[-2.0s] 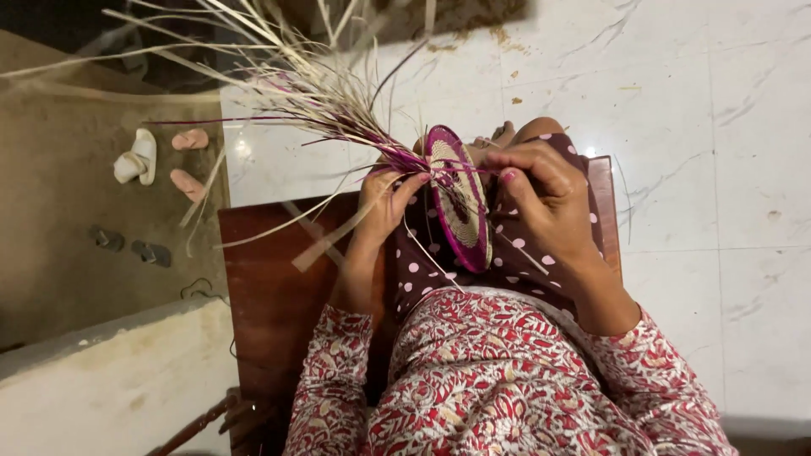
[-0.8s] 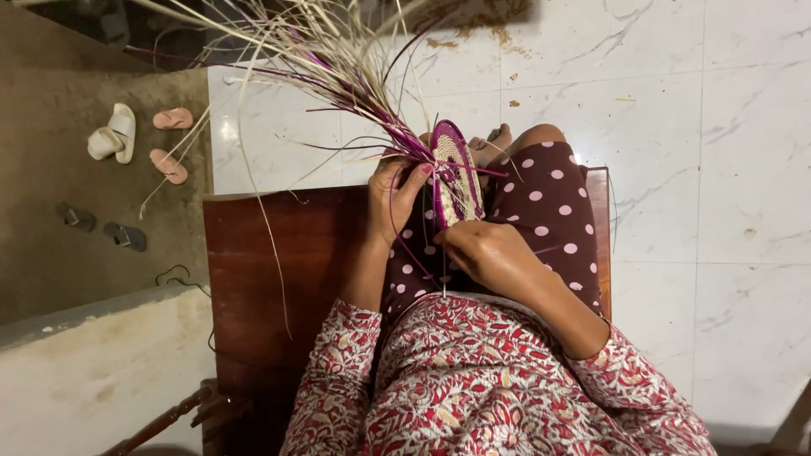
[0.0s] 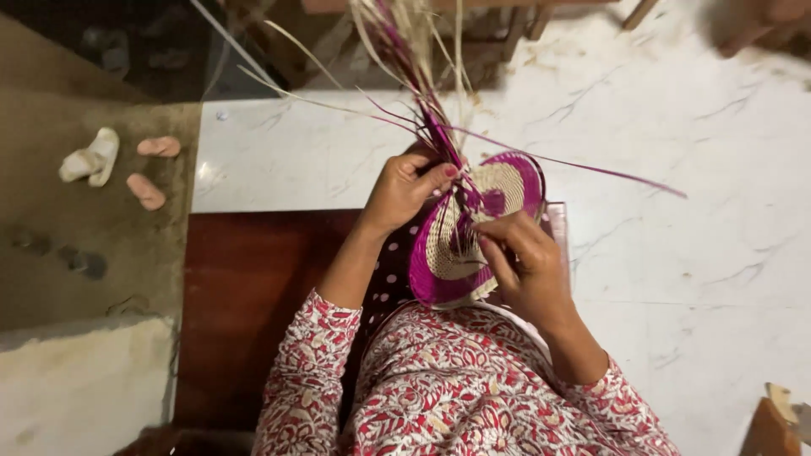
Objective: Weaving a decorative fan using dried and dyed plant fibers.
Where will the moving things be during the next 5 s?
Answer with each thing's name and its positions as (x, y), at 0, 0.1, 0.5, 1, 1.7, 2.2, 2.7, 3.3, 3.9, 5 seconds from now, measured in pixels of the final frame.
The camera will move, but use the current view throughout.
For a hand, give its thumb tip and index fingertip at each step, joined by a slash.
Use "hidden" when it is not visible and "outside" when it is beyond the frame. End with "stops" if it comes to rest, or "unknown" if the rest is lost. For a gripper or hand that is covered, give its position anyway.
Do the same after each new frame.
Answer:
magenta and cream woven fan with loose fiber ends: (465, 213) (474, 221) (490, 230) (505, 236) (511, 246) (514, 247) (531, 247) stops
left hand: (460, 165)/(453, 179) (480, 173)/(469, 190) (507, 189)/(505, 189) (522, 187)/(528, 187) (531, 190)/(535, 185) (543, 195)/(542, 186) (566, 195)/(561, 190) (571, 190)/(570, 187) (570, 188)/(571, 183) (564, 189)/(563, 184)
right hand: (477, 242)/(471, 228) (488, 230)/(485, 220) (506, 205)/(506, 204) (534, 192)/(528, 198) (542, 201)/(534, 205) (546, 202)/(539, 207) (573, 186)/(581, 195) (564, 208)/(579, 212) (593, 188)/(585, 185) (574, 182)/(573, 177)

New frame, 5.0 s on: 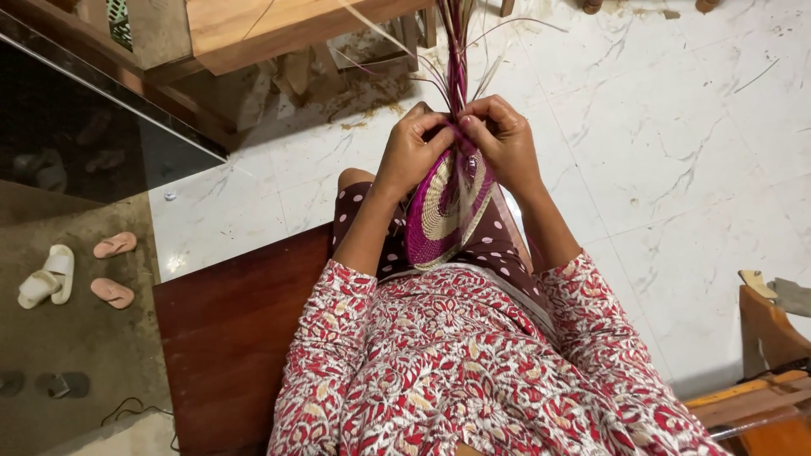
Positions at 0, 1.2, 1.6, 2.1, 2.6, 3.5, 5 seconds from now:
left hand: (457, 129)/(455, 126) (438, 120)/(432, 115) (439, 122)/(437, 118) (439, 122)/(440, 123) (439, 123)/(442, 121) (441, 124)/(443, 123) (439, 124)/(434, 120)
right hand: (461, 119)/(459, 116) (490, 212)/(487, 211) (493, 107)/(493, 104) (483, 96)/(485, 98) (472, 100)/(472, 100) (459, 108)/(462, 111) (442, 170)/(448, 172)

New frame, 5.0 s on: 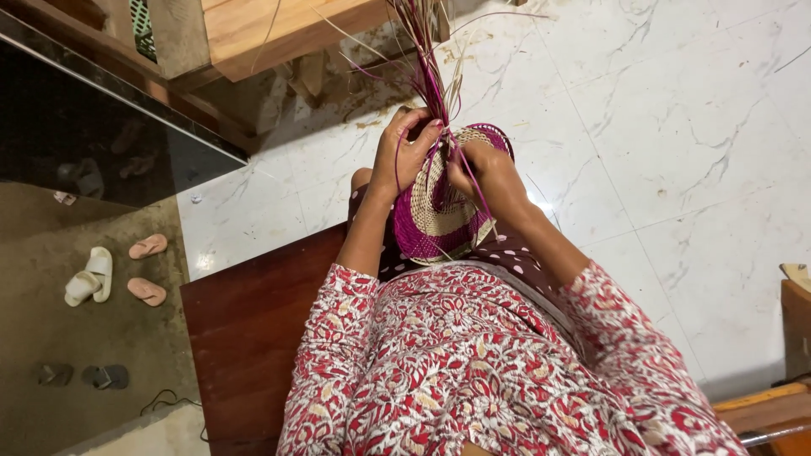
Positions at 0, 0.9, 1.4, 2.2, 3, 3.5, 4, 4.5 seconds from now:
magenta and cream woven fan with loose fiber ends: (442, 180) (444, 187) (451, 179) (454, 180) (457, 186) stops
left hand: (441, 123)/(436, 119) (448, 123)/(445, 116) (442, 122)/(438, 112) (452, 120)/(451, 117) (455, 125)/(454, 128) (463, 133)/(460, 128) (460, 129)/(459, 127) (459, 133)/(455, 133)
right hand: (447, 169)/(453, 171) (443, 149)/(451, 157) (466, 239)/(475, 234) (484, 160)/(482, 153) (477, 145)/(473, 147) (464, 145)/(475, 145) (480, 138)/(478, 147) (476, 139)/(474, 147)

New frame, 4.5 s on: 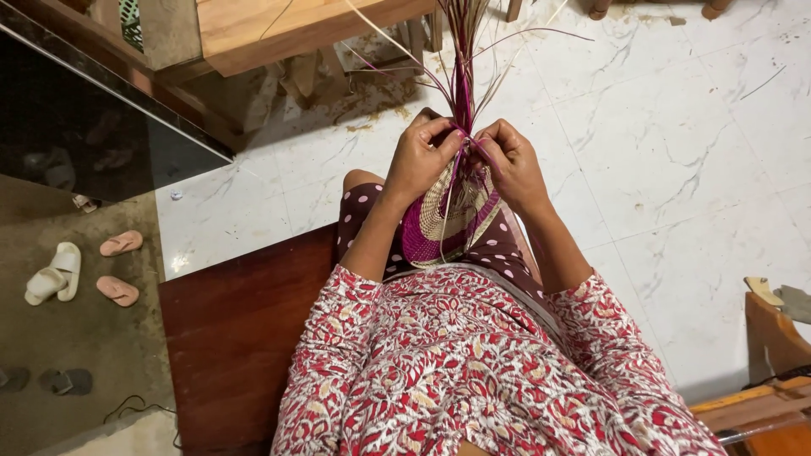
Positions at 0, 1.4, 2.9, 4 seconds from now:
right hand: (478, 142)/(477, 150) (482, 132)/(482, 135) (478, 153)/(482, 150) (475, 134)/(466, 125)

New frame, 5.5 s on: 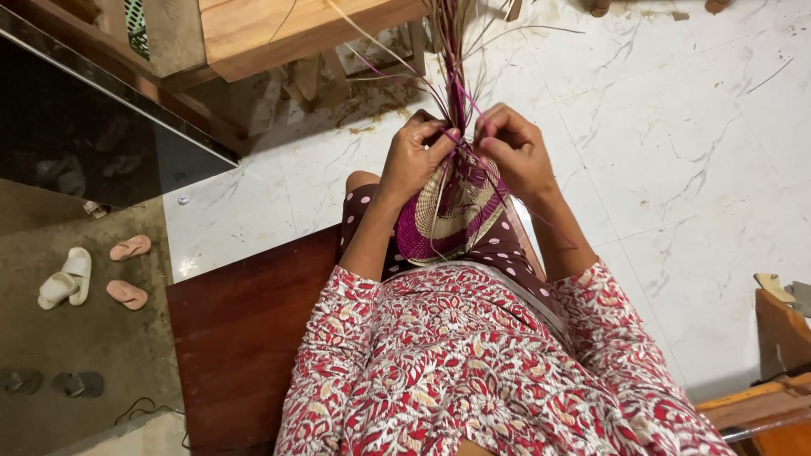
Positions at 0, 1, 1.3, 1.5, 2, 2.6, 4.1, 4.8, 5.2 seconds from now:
magenta and cream woven fan with loose fiber ends: (456, 186) (451, 189) (444, 191) (437, 194) (437, 195) (434, 199) (433, 206) (420, 200) (431, 193)
left hand: (460, 133)/(453, 137) (450, 155)/(447, 153) (443, 152)/(438, 153) (436, 155)/(435, 156) (435, 155)/(435, 161) (431, 154)/(433, 148) (431, 174)/(423, 178) (391, 180)/(387, 158) (402, 163)/(389, 149)
right hand: (478, 142)/(484, 144) (468, 134)/(454, 131) (450, 121)/(442, 138) (426, 129)/(432, 126) (424, 128)/(428, 135) (428, 149)/(433, 141) (421, 151)/(411, 160) (452, 185)/(447, 175) (446, 194)/(443, 184)

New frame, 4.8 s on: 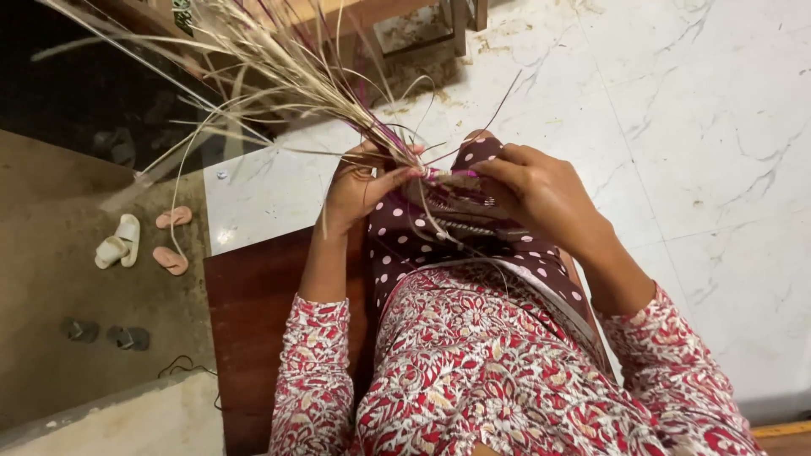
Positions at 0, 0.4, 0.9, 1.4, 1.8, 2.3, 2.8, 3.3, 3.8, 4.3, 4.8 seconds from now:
magenta and cream woven fan with loose fiber ends: (450, 196) (462, 189) (464, 193) (459, 194) (460, 191) (454, 183) (447, 169) (441, 162) (448, 175) stops
left hand: (421, 173)/(419, 150) (434, 156)/(421, 140) (439, 158)/(435, 152) (439, 159)/(434, 155) (437, 158)/(434, 155) (427, 158)/(424, 158) (421, 161)/(420, 160) (425, 148)/(426, 146) (444, 153)/(432, 146) (445, 155)/(436, 148) (426, 150)/(422, 151)
right hand: (485, 183)/(480, 172) (478, 191)/(476, 181) (456, 170)/(448, 166) (420, 135)/(425, 134) (427, 136)/(423, 139) (456, 158)/(451, 162) (440, 220)/(442, 221) (440, 199)/(449, 205) (428, 104)/(421, 107) (428, 130)/(433, 141) (438, 157)/(452, 161)

